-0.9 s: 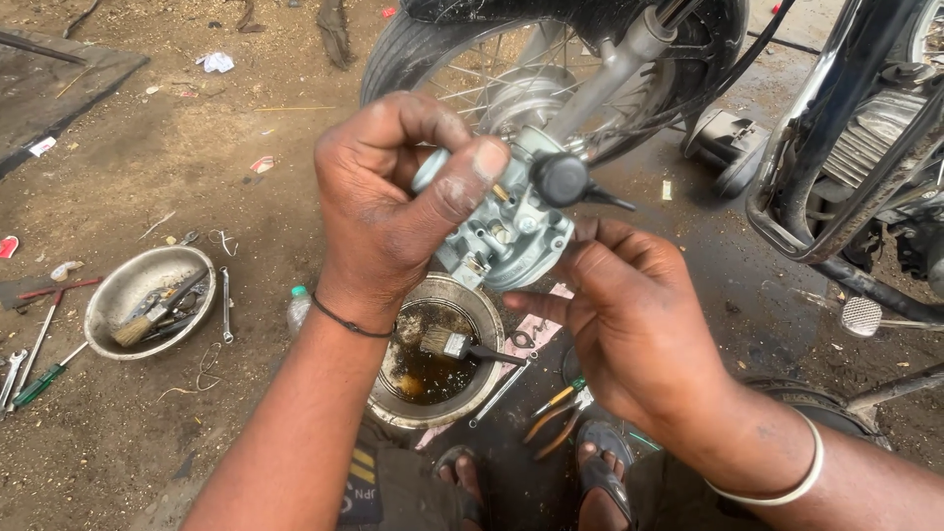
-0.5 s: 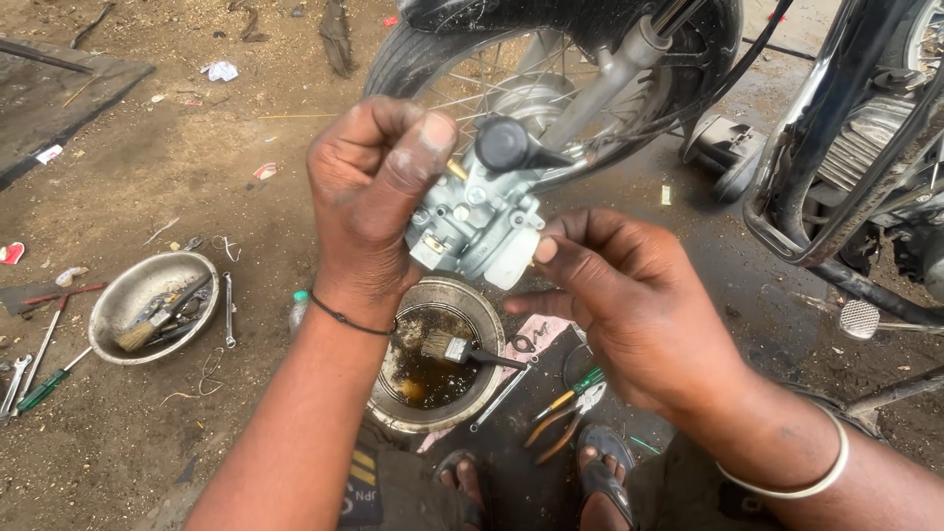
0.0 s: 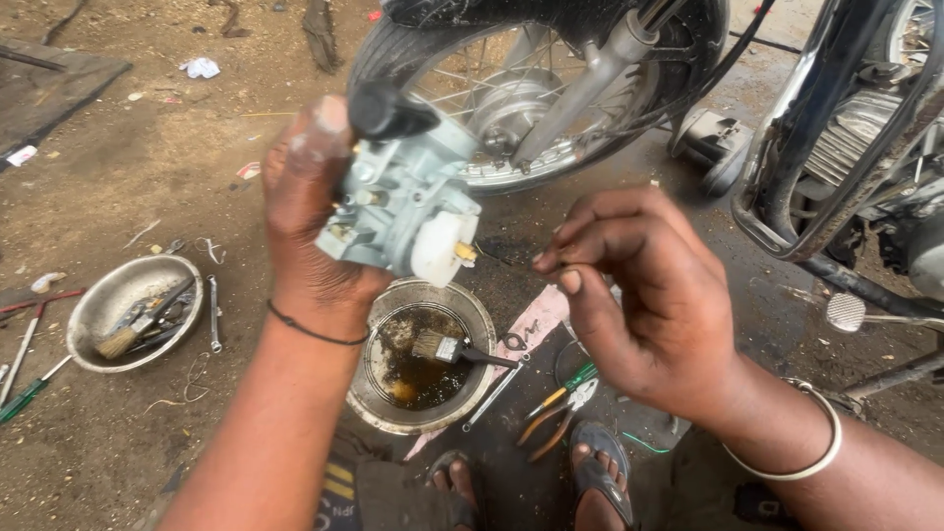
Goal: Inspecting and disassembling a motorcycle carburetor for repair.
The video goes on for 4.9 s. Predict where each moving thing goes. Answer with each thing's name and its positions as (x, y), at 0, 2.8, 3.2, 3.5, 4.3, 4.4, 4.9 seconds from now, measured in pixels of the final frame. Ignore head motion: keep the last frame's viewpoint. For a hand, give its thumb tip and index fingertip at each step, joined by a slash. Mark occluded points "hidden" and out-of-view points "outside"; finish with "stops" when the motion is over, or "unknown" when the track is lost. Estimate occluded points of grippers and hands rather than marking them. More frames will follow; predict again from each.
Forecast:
silver carburetor with white float: (401, 192) (356, 184) (535, 180) (524, 188) (481, 166) (478, 169) (469, 168)
left hand: (325, 133)/(363, 134) (262, 156)/(289, 160) (488, 124)/(525, 120) (475, 132)/(519, 123) (446, 120)/(484, 113) (451, 121)/(486, 117) (432, 129)/(463, 129)
right hand: (562, 264)/(569, 261) outside (623, 299)/(689, 88) (550, 277)/(612, 129) (592, 166)/(569, 149) (588, 170)/(565, 154) (575, 168)/(561, 162)

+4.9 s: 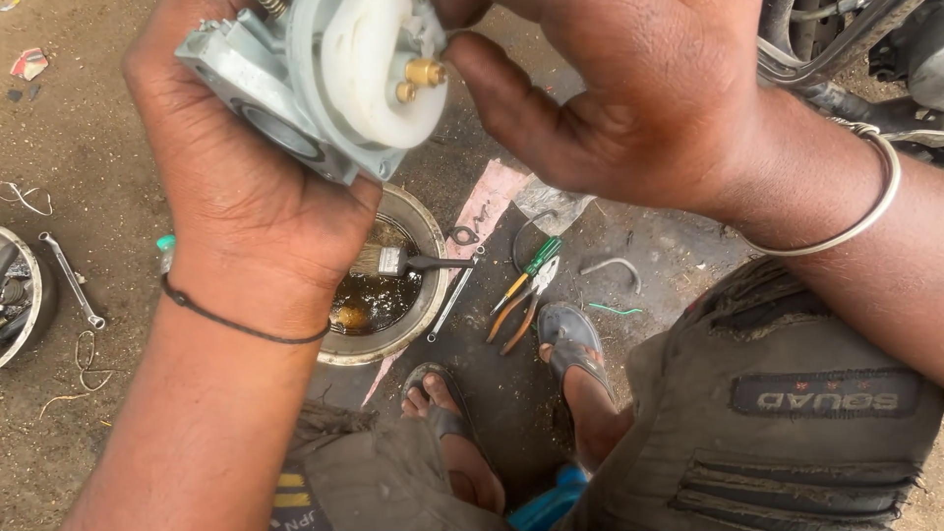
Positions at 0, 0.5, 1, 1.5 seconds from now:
silver carburetor with white float: (325, 71) (315, 62) (304, 67) (340, 70)
left hand: outside (196, 2)/outside (193, 9)/outside (266, 8)/(325, 2)
right hand: (509, 43)/(487, 38) (518, 20)/(483, 16) (520, 29)/(478, 3) (529, 41)/outside

